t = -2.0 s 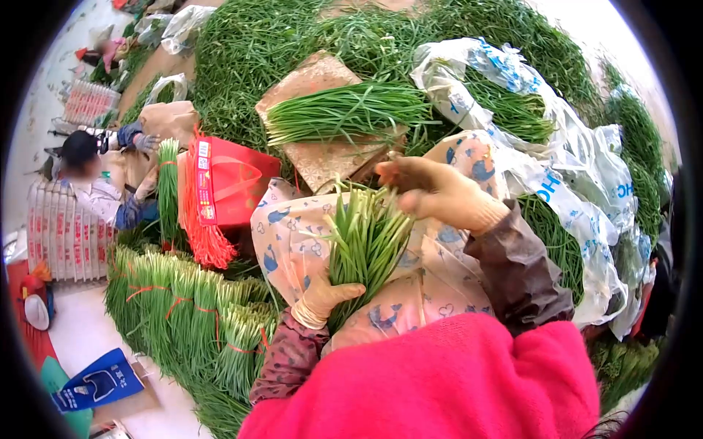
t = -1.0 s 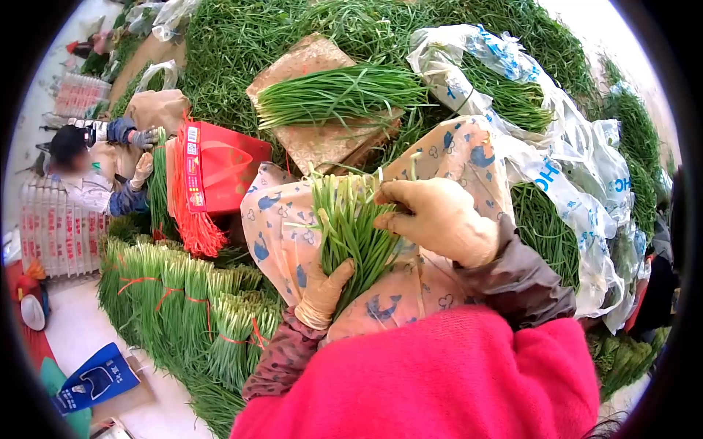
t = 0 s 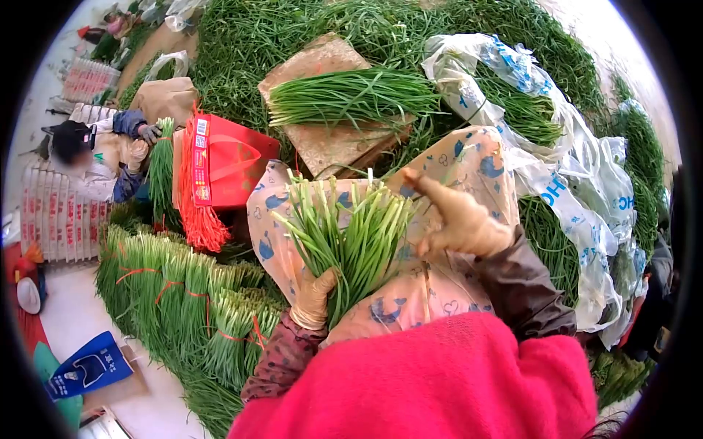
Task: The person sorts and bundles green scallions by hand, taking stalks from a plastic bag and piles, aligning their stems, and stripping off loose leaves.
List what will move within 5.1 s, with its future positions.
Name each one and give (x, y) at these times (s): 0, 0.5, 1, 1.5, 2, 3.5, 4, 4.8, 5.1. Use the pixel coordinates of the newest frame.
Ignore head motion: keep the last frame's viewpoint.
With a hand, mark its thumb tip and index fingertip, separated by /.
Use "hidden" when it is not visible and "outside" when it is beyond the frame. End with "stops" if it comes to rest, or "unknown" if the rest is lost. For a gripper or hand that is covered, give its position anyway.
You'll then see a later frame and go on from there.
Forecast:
bunch of green scallions: (349, 244) (371, 238) (354, 262) (367, 253) (366, 260) (332, 228) (367, 242) (363, 218) (362, 238)
left hand: (336, 268)/(330, 241) (363, 274)/(350, 230) (351, 243)/(352, 214) (343, 219)/(346, 213) (355, 214)/(353, 193) (308, 199)/(328, 121) (392, 222)/(403, 204) (378, 205)/(393, 170) (348, 224)/(391, 184)
right hand: (418, 247)/(414, 166) (361, 243)/(375, 151) (359, 221)/(353, 175) (387, 207)/(384, 187) (387, 216)/(374, 176) (301, 163)/(281, 117) (339, 139)/(318, 129) (391, 126)/(377, 65) (347, 176)/(329, 140)

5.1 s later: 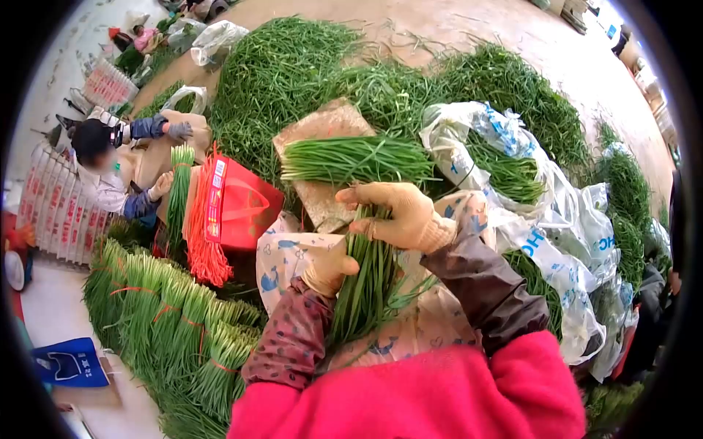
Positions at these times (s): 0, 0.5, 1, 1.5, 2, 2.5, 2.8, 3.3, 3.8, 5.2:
bunch of green scallions: (366, 277) (335, 232) (236, 208) (239, 253) (251, 280) (274, 295) (276, 296) (284, 295) (294, 285) (298, 297)
left hand: (357, 264)/(389, 237) (331, 198)/(335, 168) (167, 184)/(159, 143) (137, 264)/(109, 216) (165, 294)/(134, 254) (191, 311)/(165, 279) (193, 313)/(168, 280) (222, 308)/(203, 283) (252, 295)/(238, 271) (256, 300)/(251, 276)
right hand: (358, 227)/(346, 198) (337, 144)/(332, 117) (400, 201)/(403, 181) (390, 170)/(384, 155) (347, 282)/(353, 269) (351, 261)/(345, 251) (353, 265)/(344, 254) (353, 240)/(320, 260) (392, 167)/(360, 188) (364, 296)/(356, 286)

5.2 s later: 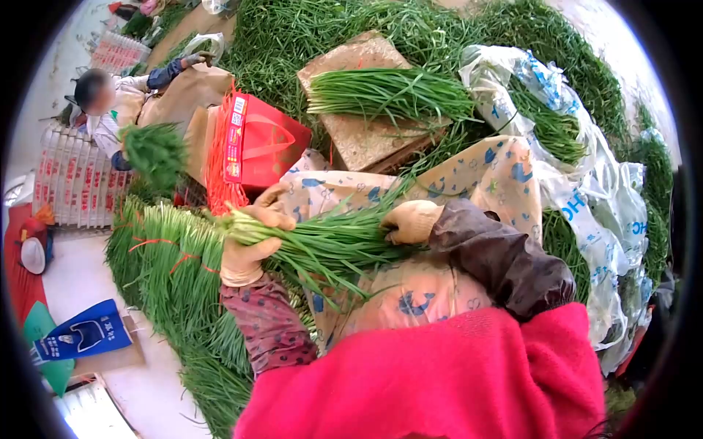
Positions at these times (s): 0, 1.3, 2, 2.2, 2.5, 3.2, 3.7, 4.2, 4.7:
bunch of green scallions: (324, 241) (475, 107) (471, 106) (464, 109) (479, 103) (377, 96) (394, 99) (398, 104) (398, 104)
left hand: (276, 245)/(269, 218) (409, 139)/(397, 106) (399, 111)/(419, 120) (376, 109)/(404, 121) (283, 123)/(290, 120) (273, 224)/(255, 213) (353, 113)/(350, 63) (351, 117)/(351, 70) (358, 114)/(348, 71)
right hand: (396, 241)/(389, 229) (457, 90)/(449, 78) (471, 108)/(453, 77) (462, 112)/(440, 77) (481, 99)/(460, 77) (350, 90)/(346, 63) (356, 98)/(352, 69) (559, 143)/(564, 124) (572, 151)/(570, 135)

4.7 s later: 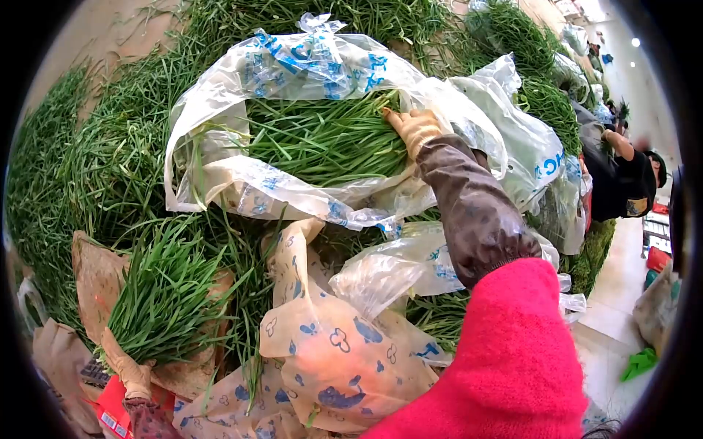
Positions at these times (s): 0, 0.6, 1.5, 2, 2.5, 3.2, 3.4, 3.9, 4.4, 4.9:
bunch of green scallions: hidden (355, 150) (304, 138) (496, 181) hidden hidden hidden outside hidden outside
left hand: (153, 355)/(104, 327) (178, 341)/(121, 255) (289, 153)/(306, 140) (243, 358)/(210, 309) outside outside outside outside/(134, 430) unknown
right hand: (404, 132)/(389, 109) (427, 170)/(418, 150) (295, 189)/(286, 102) unknown

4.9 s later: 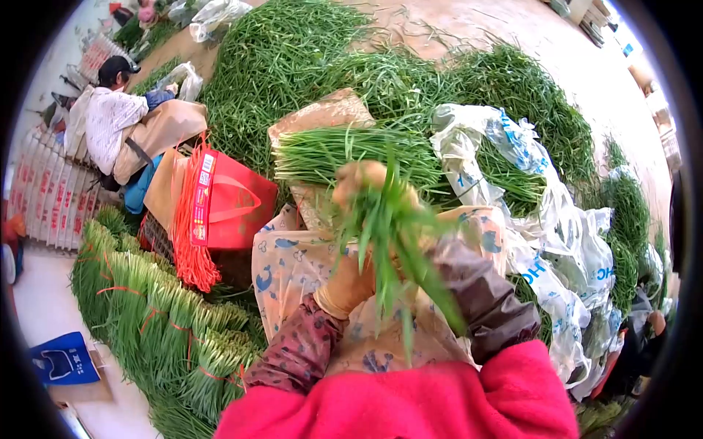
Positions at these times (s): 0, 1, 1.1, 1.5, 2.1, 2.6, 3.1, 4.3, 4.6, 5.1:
bunch of green scallions: (384, 225) (356, 255) (357, 264) (360, 290) (319, 320) (334, 332) (350, 304) (339, 304) stops
left hand: (368, 257)/(400, 240) (350, 314)/(351, 302) (352, 324)/(354, 310) (347, 350)/(352, 329) (298, 379)/(301, 350) (289, 371)/(301, 345) (301, 361)/(308, 336) (301, 359)/(316, 338) (302, 357)/(316, 336) (312, 359)/(322, 336)
right hand: (363, 201)/(350, 182) (400, 219)/(361, 218) (406, 213)/(373, 219) (411, 196)/(405, 198) (417, 239)/(428, 231) (382, 317)/(362, 294) (416, 238)/(402, 233) (381, 289)/(364, 267) (388, 289)/(368, 277) (411, 215)/(405, 234)

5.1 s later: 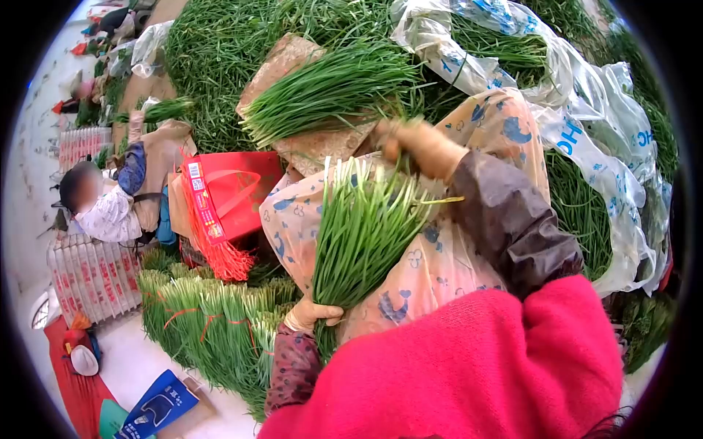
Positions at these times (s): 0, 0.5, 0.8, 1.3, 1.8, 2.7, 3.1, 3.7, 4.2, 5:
bunch of green scallions: (357, 247) (356, 249) (358, 246) (355, 248) (331, 243) (279, 221) (274, 216) (278, 202) (267, 226) (365, 235)
left hand: (340, 313)/(346, 285) (347, 309)/(349, 284) (345, 308)/(350, 282) (339, 309)/(346, 291) (323, 302)/(338, 294) (289, 287)/(306, 246) (288, 293)/(293, 237) (294, 297)/(310, 243) (282, 316)/(312, 272) (302, 317)/(293, 257)
right hand: (381, 124)/(384, 147) (363, 193)/(344, 145) (371, 149)/(359, 137) (358, 209)/(346, 194) (379, 168)/(368, 142) (363, 212)/(357, 212) (367, 232)/(368, 218) (307, 193)/(295, 208) (411, 163)/(409, 158) (369, 137)/(315, 174)

